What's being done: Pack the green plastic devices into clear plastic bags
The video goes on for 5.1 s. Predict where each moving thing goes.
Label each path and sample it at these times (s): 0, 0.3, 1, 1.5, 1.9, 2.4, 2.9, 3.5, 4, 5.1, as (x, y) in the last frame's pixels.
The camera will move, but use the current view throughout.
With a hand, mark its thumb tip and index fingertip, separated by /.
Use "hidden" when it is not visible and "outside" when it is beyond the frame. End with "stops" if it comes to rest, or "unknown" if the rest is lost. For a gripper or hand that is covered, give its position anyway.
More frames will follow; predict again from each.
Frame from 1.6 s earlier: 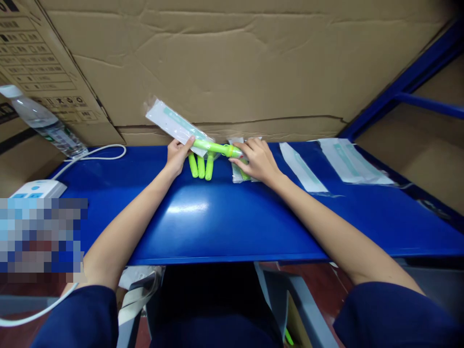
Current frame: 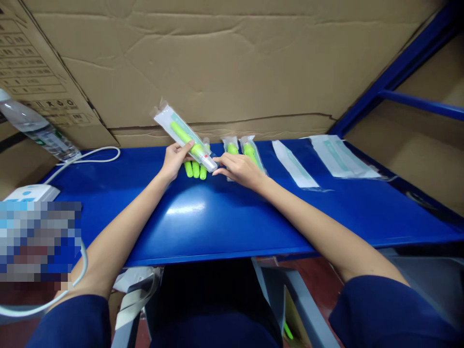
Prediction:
green plastic device with clear cap: (192, 146) (191, 143) (197, 132) (193, 138) (190, 137) (191, 134) (196, 134) (197, 132) (199, 132) (207, 125)
clear plastic bag with paper insert: (185, 136) (183, 134) (194, 130) (193, 140) (190, 139) (190, 133) (194, 132) (196, 131) (198, 131) (206, 124)
left hand: (195, 141)/(194, 146) (196, 142)/(194, 145) (214, 155)/(207, 151) (206, 151)/(202, 154) (201, 145)/(198, 149) (208, 153)/(202, 151) (217, 167)/(208, 150) (217, 166)/(208, 151) (218, 162)/(210, 148) (220, 160)/(214, 146)
right hand: (212, 174)/(213, 164) (212, 171)/(212, 162) (212, 172)/(221, 167) (216, 168)/(217, 164) (215, 170)/(210, 164) (215, 168)/(215, 170) (215, 167)/(218, 170) (217, 162)/(222, 169) (218, 159)/(225, 168) (218, 153)/(217, 166)

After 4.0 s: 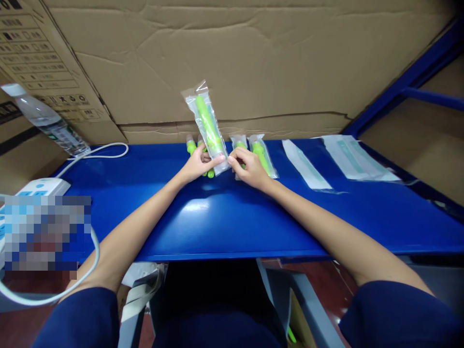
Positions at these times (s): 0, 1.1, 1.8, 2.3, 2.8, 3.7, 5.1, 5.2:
green plastic device with clear cap: (210, 129) (218, 122) (230, 117) (229, 115) (229, 114) (220, 127) (231, 110) (234, 113)
clear plastic bag with paper insert: (208, 128) (217, 121) (231, 115) (229, 114) (229, 113) (219, 128) (233, 104) (235, 105)
left hand: (228, 160)/(219, 146) (231, 158)/(223, 144) (227, 150)/(221, 163) (231, 148)/(220, 162) (227, 145)/(221, 164) (221, 144)/(215, 165) (221, 156)/(217, 163) (221, 157)/(216, 163)

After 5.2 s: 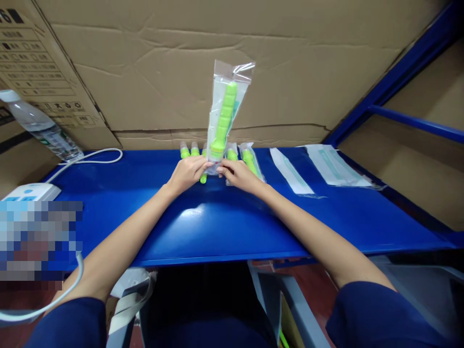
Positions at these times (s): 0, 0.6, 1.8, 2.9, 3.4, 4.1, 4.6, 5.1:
green plastic device with clear cap: (223, 124) (234, 141) hidden (238, 150) (290, 146) (306, 168) stops
clear plastic bag with paper insert: (225, 117) (238, 135) (227, 147) (242, 146) (295, 147) (308, 170) (309, 172) (311, 175)
left hand: (211, 164)/(208, 169) (220, 174)/(213, 163) (189, 150)/(192, 143) (220, 172)/(213, 170) (213, 169)/(210, 172) (204, 168)/(204, 171) (200, 166)/(200, 167) (199, 167)/(199, 169)
right hand: (215, 169)/(220, 175) (229, 145)/(230, 145) (225, 150)/(224, 158) (243, 136)/(240, 136) (285, 133)/(280, 141) (298, 156)/(304, 158) (286, 146)/(288, 143) (277, 161)/(277, 158)

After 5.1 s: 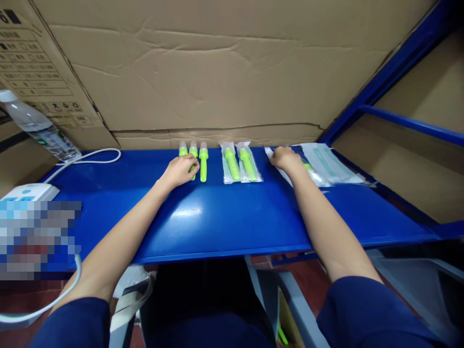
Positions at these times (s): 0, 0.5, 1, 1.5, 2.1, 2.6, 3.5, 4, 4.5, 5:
green plastic device with clear cap: (204, 162) (204, 162) (204, 162) (205, 180) (201, 176) (199, 181) (208, 160) (210, 162) (213, 166) (206, 168)
clear plastic bag with paper insert: (281, 167) (216, 148) (210, 155) (191, 164) (179, 162) (176, 164) (168, 170) (174, 168) (179, 168) (182, 165)
left hand: (197, 166)/(197, 168) (192, 145)/(200, 159) (192, 170)/(199, 153) (171, 163)/(170, 156) (190, 167)/(188, 152) (190, 167)/(188, 155) (192, 168)/(189, 154) (200, 171)/(198, 158) (199, 182)/(207, 158) (200, 169)/(206, 161)
right hand: (273, 159)/(274, 156) (230, 155)/(225, 157) (210, 175)/(210, 175) (205, 183)/(200, 183) (213, 181)/(201, 176) (214, 180)/(204, 168) (222, 168)/(214, 156) (224, 169)/(220, 155) (216, 166)/(222, 163) (216, 165)/(220, 167)

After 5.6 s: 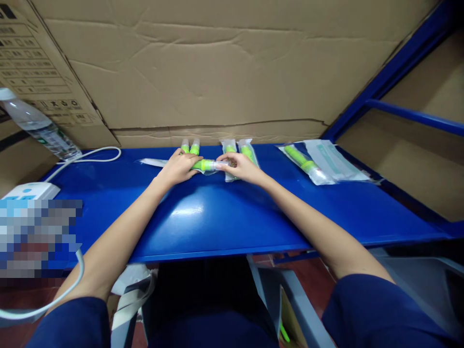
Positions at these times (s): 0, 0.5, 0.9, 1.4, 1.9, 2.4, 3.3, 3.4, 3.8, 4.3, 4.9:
green plastic device with clear cap: (197, 164) (192, 166) (192, 167) (179, 167) (177, 169) (175, 170) stops
left hand: (197, 169)/(203, 159) (202, 173)/(204, 159) (206, 173)/(208, 162) (212, 177)/(214, 169) (215, 176)/(217, 169) (208, 166)/(210, 153) (214, 175)/(215, 171) (216, 176)/(217, 171) (215, 167)/(215, 167) (213, 162)/(212, 162) (216, 164)/(213, 161)
right hand: (217, 166)/(217, 161) (218, 171)/(217, 163) (221, 169)/(217, 166) (215, 173)/(217, 168) (213, 172)/(217, 170) (221, 168)/(217, 160) (219, 162)/(221, 164) (218, 162)/(220, 162) (218, 158)/(221, 160) (211, 172)/(209, 159) (217, 168)/(207, 157)

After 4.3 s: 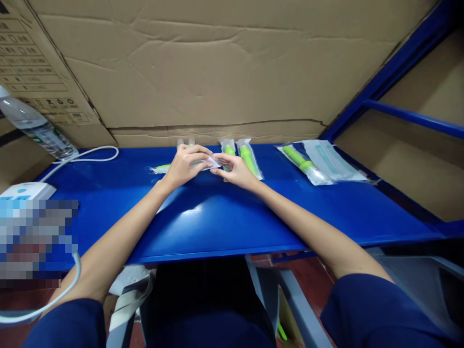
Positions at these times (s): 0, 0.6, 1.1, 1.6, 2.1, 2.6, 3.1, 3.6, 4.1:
green plastic device with clear cap: (171, 168) (171, 171) (173, 173) (173, 173) (172, 166) (211, 134) (220, 138) (229, 141) (238, 143)
clear plastic bag with paper insert: (184, 167) (184, 169) (184, 172) (183, 172) (184, 166) (210, 135) (218, 140) (232, 135) (243, 132)
left hand: (212, 162)/(212, 163) (215, 164)/(213, 161) (215, 167)/(211, 159) (218, 167)/(212, 154) (216, 161)/(211, 153) (202, 148)/(195, 125) (179, 146)/(177, 140) (188, 152)/(189, 147) (198, 154)/(198, 149)
right hand: (210, 172)/(208, 159) (216, 168)/(206, 157) (206, 175)/(204, 166) (208, 174)/(203, 168) (212, 169)/(205, 160) (234, 148)/(229, 136) (234, 148)/(232, 135) (243, 139)/(257, 111) (264, 124)/(281, 101)

